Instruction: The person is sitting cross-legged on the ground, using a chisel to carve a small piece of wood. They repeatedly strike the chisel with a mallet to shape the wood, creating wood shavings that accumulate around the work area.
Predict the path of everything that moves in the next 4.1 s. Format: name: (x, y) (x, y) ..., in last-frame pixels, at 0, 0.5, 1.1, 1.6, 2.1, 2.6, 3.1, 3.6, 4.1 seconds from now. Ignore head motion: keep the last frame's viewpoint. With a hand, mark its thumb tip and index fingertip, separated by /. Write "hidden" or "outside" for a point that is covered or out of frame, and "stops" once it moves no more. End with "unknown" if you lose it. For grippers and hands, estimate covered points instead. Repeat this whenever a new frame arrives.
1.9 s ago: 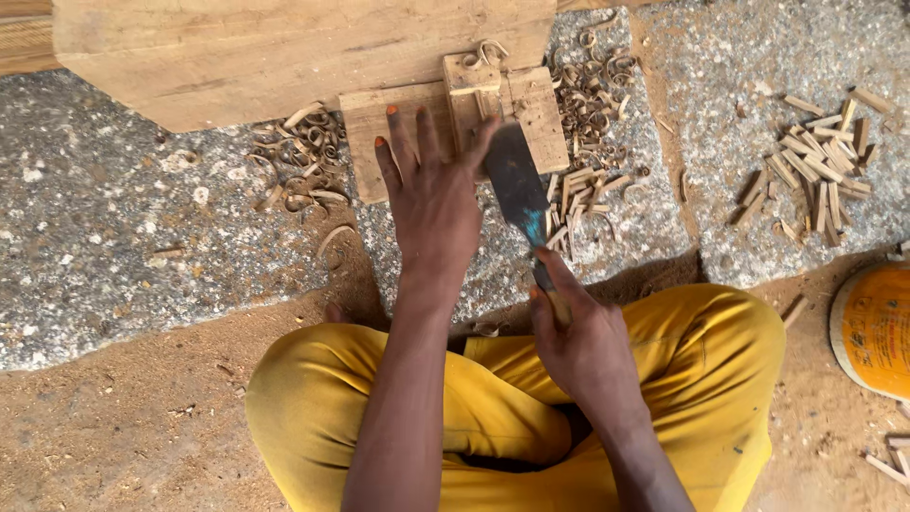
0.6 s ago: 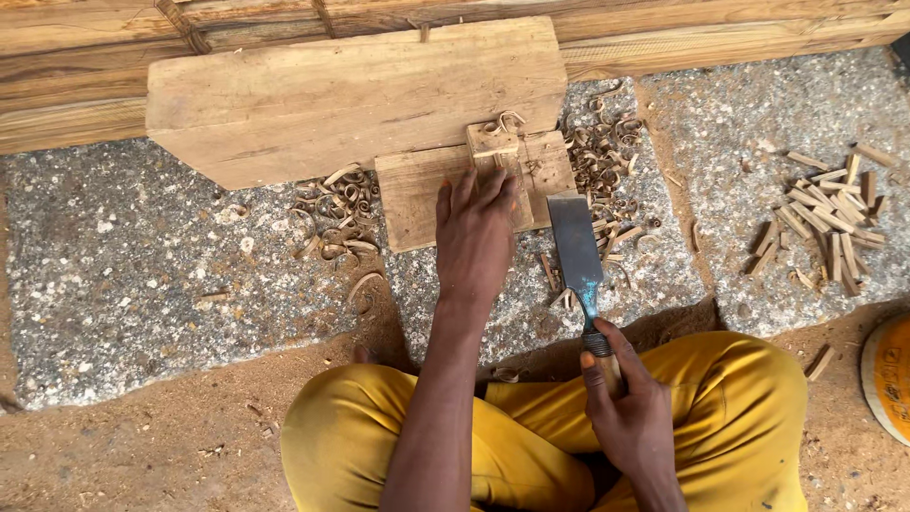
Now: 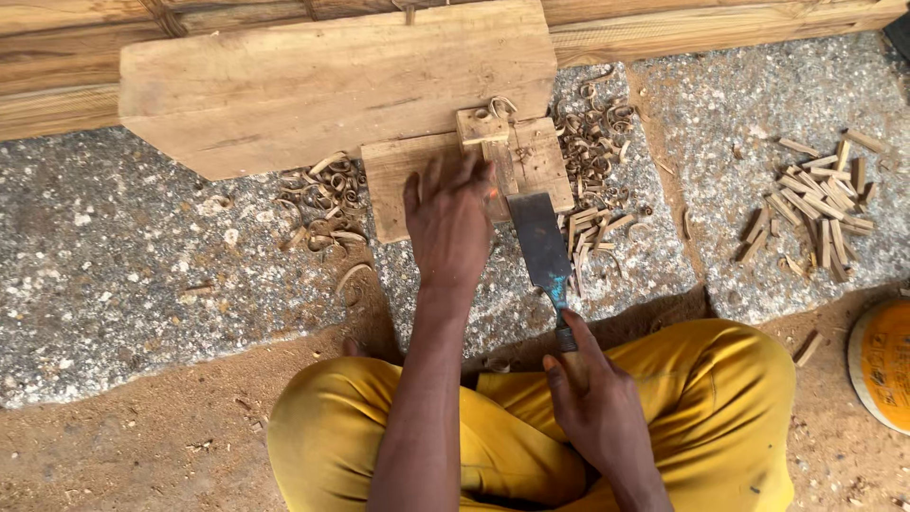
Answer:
wide chisel with wooden handle: (555, 287) (548, 289) (533, 284) (536, 275) (539, 272) (530, 261) (516, 230) (561, 276) (528, 260)
left hand: (474, 196)/(488, 170) (468, 199)/(489, 166) (465, 211)/(487, 167) (496, 240)/(516, 215) (491, 244)/(515, 217) (488, 235)/(510, 205) (482, 218)/(495, 171) (482, 235)/(470, 159) (482, 236)/(510, 209)
right hand: (553, 362)/(569, 314) (551, 363)/(564, 316) (540, 359)/(550, 308) (541, 352)/(549, 303) (548, 346)/(555, 295) (531, 333)/(540, 280) (514, 299)/(523, 245) (560, 349)/(573, 303) (528, 333)/(538, 281)

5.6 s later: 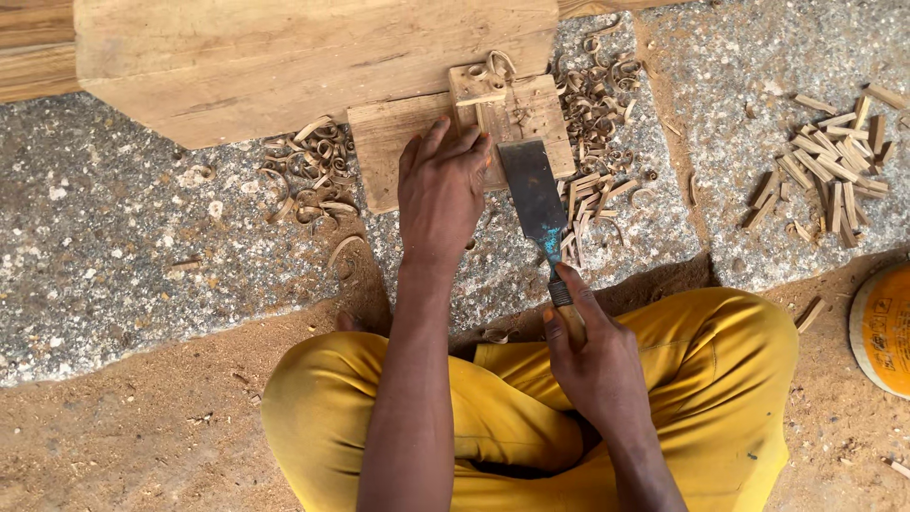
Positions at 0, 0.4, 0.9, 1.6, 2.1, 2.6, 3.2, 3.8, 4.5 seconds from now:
wide chisel with wooden handle: (549, 242) (554, 252) (533, 245) (508, 209) (557, 222) (543, 249) (544, 250) (525, 231) (513, 195)
left hand: (482, 163)/(489, 141) (478, 165)/(486, 133) (460, 178)/(485, 138) (467, 172)/(493, 147) (475, 179)/(480, 135) (469, 169)/(485, 140) (463, 174)/(485, 135) (467, 204)/(496, 164) (470, 162)/(492, 129)
right hand: (548, 316)/(562, 263) (554, 327)/(567, 282) (540, 324)/(549, 278) (508, 277)/(515, 231) (549, 295)/(562, 252) (542, 321)/(555, 279) (546, 325)/(560, 282) (528, 303)/(539, 257) (511, 264)/(517, 216)

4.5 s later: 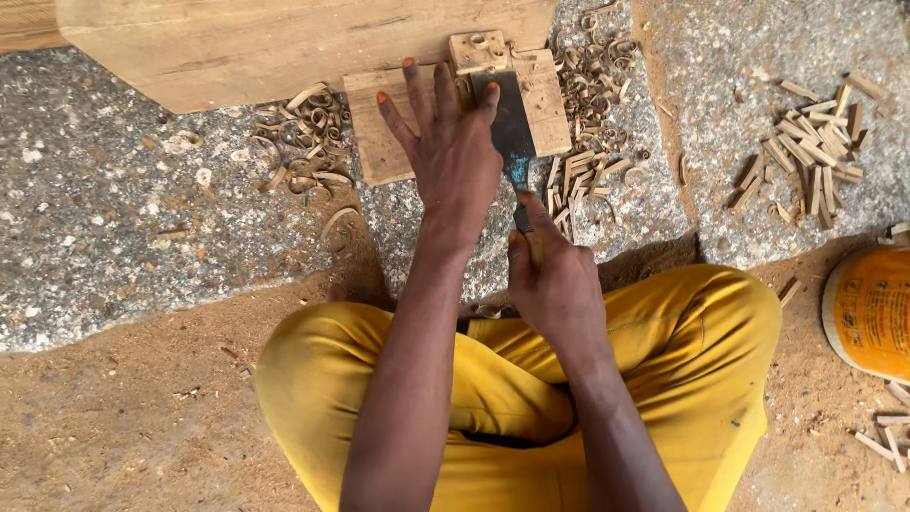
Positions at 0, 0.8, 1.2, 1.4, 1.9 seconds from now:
wide chisel with wooden handle: (519, 169) (561, 176) (588, 173) (604, 197) (605, 221)
small wooden stick: (494, 96) (491, 100) (495, 97) (493, 102) (488, 115)
left hand: (474, 135)/(498, 101) (467, 130)/(486, 109) (465, 139)/(502, 110) (479, 124)/(503, 101) (496, 121)/(473, 79)
right hand: (516, 240)/(523, 190) (560, 256)/(574, 212) (577, 246)/(596, 205) (603, 275)/(620, 234) (603, 289)/(623, 253)

